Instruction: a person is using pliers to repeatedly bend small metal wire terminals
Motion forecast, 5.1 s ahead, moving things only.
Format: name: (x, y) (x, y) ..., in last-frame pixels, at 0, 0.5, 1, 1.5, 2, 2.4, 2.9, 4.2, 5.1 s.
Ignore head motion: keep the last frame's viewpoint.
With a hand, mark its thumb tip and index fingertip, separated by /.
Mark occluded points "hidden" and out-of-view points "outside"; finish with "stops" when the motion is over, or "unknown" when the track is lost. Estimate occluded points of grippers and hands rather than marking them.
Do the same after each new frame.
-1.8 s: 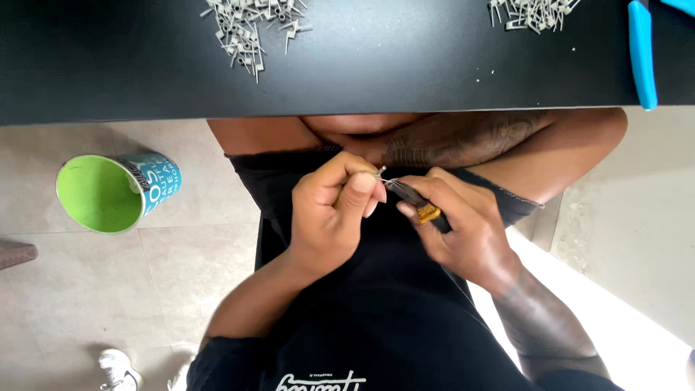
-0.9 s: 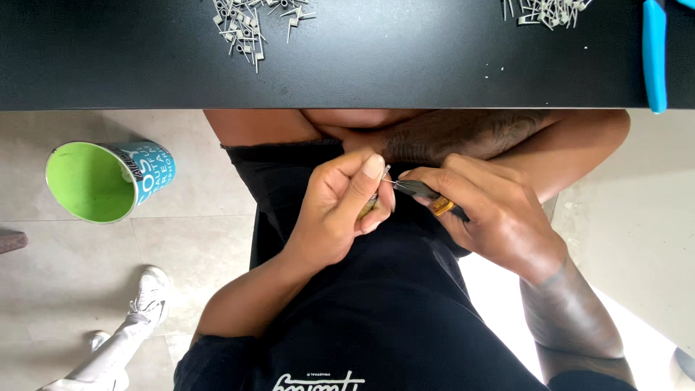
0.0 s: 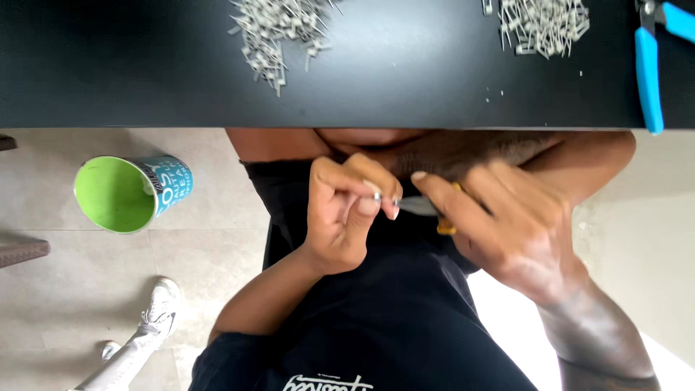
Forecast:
yellow and black pliers: (443, 214) (411, 233) (403, 226) (403, 229) (404, 230) (404, 238) (392, 243) (464, 250) (382, 220)
yellow-handled metal rod tool: (375, 199) (336, 220) (334, 239) (340, 241) (340, 237) (337, 243) (338, 244) (313, 203) (331, 197)
small wire coil terminal: (378, 198) (342, 220) (338, 236) (343, 238) (343, 234) (339, 238) (338, 239) (343, 210) (359, 190)
left hand: (370, 195)/(364, 190) (336, 217)/(334, 212) (326, 237)/(327, 231) (337, 235)/(341, 232) (337, 228)/(338, 225) (333, 240)/(331, 238) (325, 241)/(331, 240) (336, 209)/(336, 203) (350, 184)/(343, 200)
right hand: (466, 179)/(420, 181) (440, 203)/(388, 192) (398, 205)/(374, 183) (394, 208)/(375, 186) (391, 228)/(375, 186) (417, 220)/(384, 194) (407, 216)/(369, 199) (433, 239)/(414, 220) (366, 229)/(358, 202)

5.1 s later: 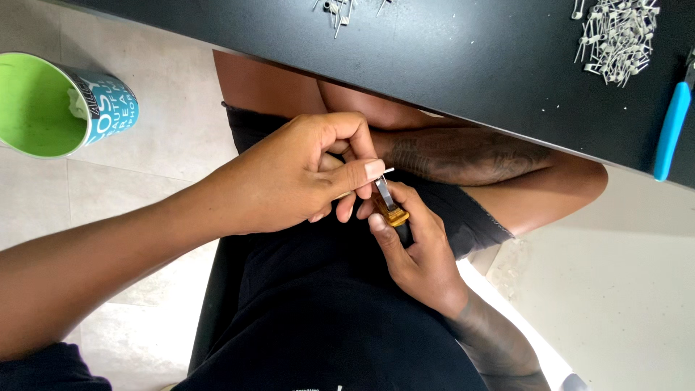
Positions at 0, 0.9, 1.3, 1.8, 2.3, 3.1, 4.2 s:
yellow and black pliers: (393, 213) (398, 222) (482, 206) (644, 203) (482, 127) (406, 39) (559, 195)
yellow-handled metal rod tool: (353, 177) (354, 183) (367, 179) (507, 69) (397, 178) (380, 226) (421, 176)
small wire coil terminal: (381, 176) (378, 184) (393, 181) (505, 73) (509, 61) hidden hidden
left hand: (377, 169)/(367, 184) (379, 176)/(356, 192) (394, 175)/(372, 191) (513, 47)/(495, 73) (447, 188)/(415, 208) (412, 238)/(403, 253) (455, 183)/(481, 134)
right hand: (375, 219)/(369, 188) (377, 221)/(371, 192) (446, 215)/(437, 175) (613, 200)/(613, 158) (476, 97)/(495, 59) (421, 29)/(412, 19) (484, 167)/(512, 140)

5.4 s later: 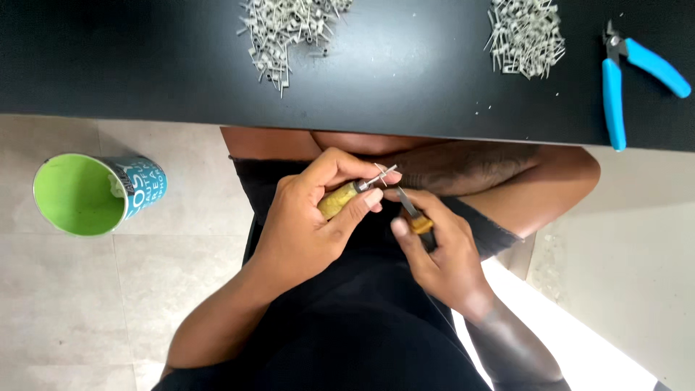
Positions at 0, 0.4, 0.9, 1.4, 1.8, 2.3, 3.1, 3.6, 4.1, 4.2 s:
yellow and black pliers: (418, 220) (406, 215) (411, 234) (415, 240) (458, 295) (441, 268) (422, 232) (440, 228) (435, 223) (436, 212)
yellow-handled metal rod tool: (346, 194) (345, 193) (343, 209) (345, 212) (384, 330) (386, 316) (389, 197) (379, 223) (380, 215) (376, 211)
small wire coil terminal: (382, 175) (381, 175) (382, 199) (383, 204) (388, 328) (393, 309) (395, 200) (401, 202) (394, 194) (390, 180)
left hand: (378, 193)/(377, 177) (375, 192)/(375, 178) (376, 188)/(365, 214) (378, 200)/(377, 218) (393, 325)/(379, 360) (382, 293)/(347, 353) (388, 201)/(392, 209) (395, 192)/(391, 230) (390, 187)/(389, 215) (372, 187)/(385, 185)
right hand: (396, 223)/(397, 189) (385, 214)/(384, 182) (386, 227)/(378, 213) (394, 235)/(387, 222) (459, 289)/(423, 266) (438, 249)/(419, 236) (407, 216)/(396, 201) (428, 212)/(415, 201) (429, 203)/(410, 201) (427, 193)/(412, 188)

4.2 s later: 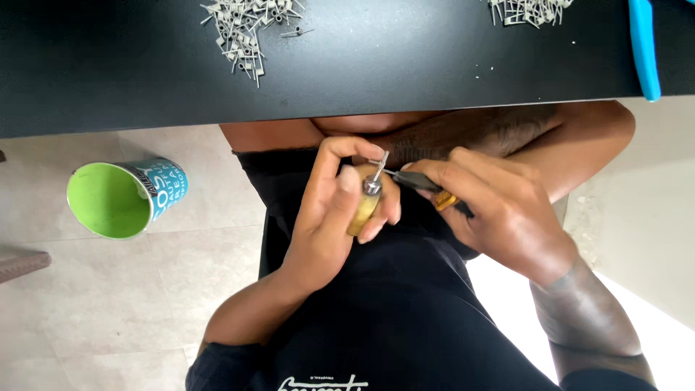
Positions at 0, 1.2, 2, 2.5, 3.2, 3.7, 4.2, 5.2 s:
yellow and black pliers: (440, 194) (391, 238) (395, 235) (398, 239) (402, 247) (398, 252) (399, 272) (417, 230)
yellow-handled metal rod tool: (368, 200) (315, 232) (327, 249) (337, 250) (343, 252) (338, 252) (326, 288) (354, 187)
small wire coil terminal: (381, 165) (320, 231) (331, 247) (339, 247) (343, 247) (338, 246) (330, 281) (376, 188)
left hand: (360, 175)/(378, 171) (316, 222)/(304, 223) (326, 240)/(320, 233) (335, 247)/(327, 239) (331, 249)/(336, 245) (334, 241)/(336, 244) (326, 261)/(322, 271) (377, 176)/(363, 199)
right hand: (429, 174)/(411, 171) (408, 208)/(368, 189) (385, 217)/(364, 187) (396, 207)/(364, 189) (429, 219)/(380, 203) (404, 219)/(374, 206) (401, 253)/(375, 228) (398, 237)/(386, 209)

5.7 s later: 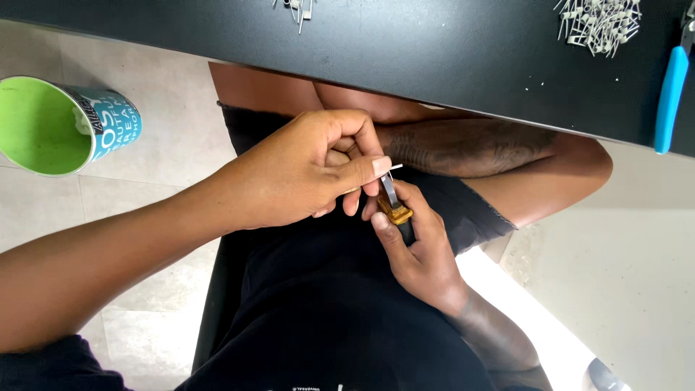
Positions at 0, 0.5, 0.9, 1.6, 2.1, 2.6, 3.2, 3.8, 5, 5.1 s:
yellow and black pliers: (396, 210) (395, 211) (408, 210) (628, 176) (501, 91) (409, 33) (511, 194) (413, 195) (472, 290) (456, 289)
yellow-handled metal rod tool: (364, 169) (358, 171) (370, 166) (290, 57) outside (293, 143) (391, 197) (348, 179) (378, 330) (388, 326)
small wire coil terminal: (389, 171) (384, 171) (398, 168) (487, 68) hidden hidden hidden hidden hidden hidden
small wire coil terminal: outside outside outside outside outside (405, 76) (451, 175) (391, 153) (389, 328) (394, 325)
left hand: (386, 162)/(375, 177) (381, 163)/(364, 178) (397, 161)/(376, 176) (453, 46)/(430, 51) outside (324, 117)/(336, 128) (430, 211)/(440, 164) (383, 176)/(376, 165) (405, 310)/(404, 332) (397, 322)/(377, 358)
right hand: (376, 216)/(371, 187) (375, 211)/(373, 184) (388, 213)/(385, 181) (594, 181)/(607, 131) (484, 75)/(479, 51) (397, 29)/outside (447, 176)/(452, 169) (394, 191)/(391, 159) (478, 287)/(427, 262) (444, 271)/(420, 262)

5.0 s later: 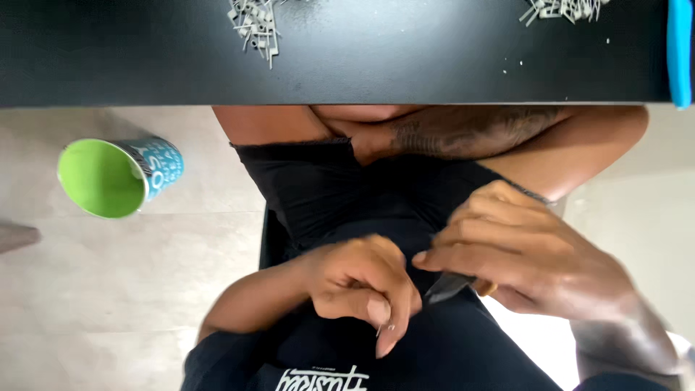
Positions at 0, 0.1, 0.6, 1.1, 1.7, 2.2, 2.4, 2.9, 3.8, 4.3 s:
yellow and black pliers: (469, 281) (459, 282) (436, 258) (420, 212) (431, 205) (440, 202) (431, 203) (435, 188) (395, 231) (392, 226)
yellow-handled metal rod tool: (380, 329) (390, 325) (391, 316) (379, 177) (370, 194) (365, 213) (367, 205) (370, 196) (319, 225) (325, 243)
small wire coil terminal: (388, 326) (394, 323) (405, 309) (385, 184) (379, 184) (387, 186) (379, 180) (377, 160) (320, 228) (324, 243)
left hand: (399, 307)/(410, 329) (394, 319)/(386, 357) (380, 300)/(351, 366) (372, 179)/(384, 195) (368, 173)/(377, 209) (384, 172)/(387, 228) (376, 170)/(387, 222) (368, 181)/(374, 162) (315, 220)/(308, 218) (317, 236)/(312, 230)
right hand: (471, 277)/(425, 258) (447, 266)/(418, 259) (437, 258)/(415, 235) (403, 207)/(390, 187) (414, 187)/(402, 181) (419, 191)/(402, 190) (419, 188)/(401, 185) (432, 164)/(411, 166) (418, 202)/(370, 184) (380, 206)/(363, 177)

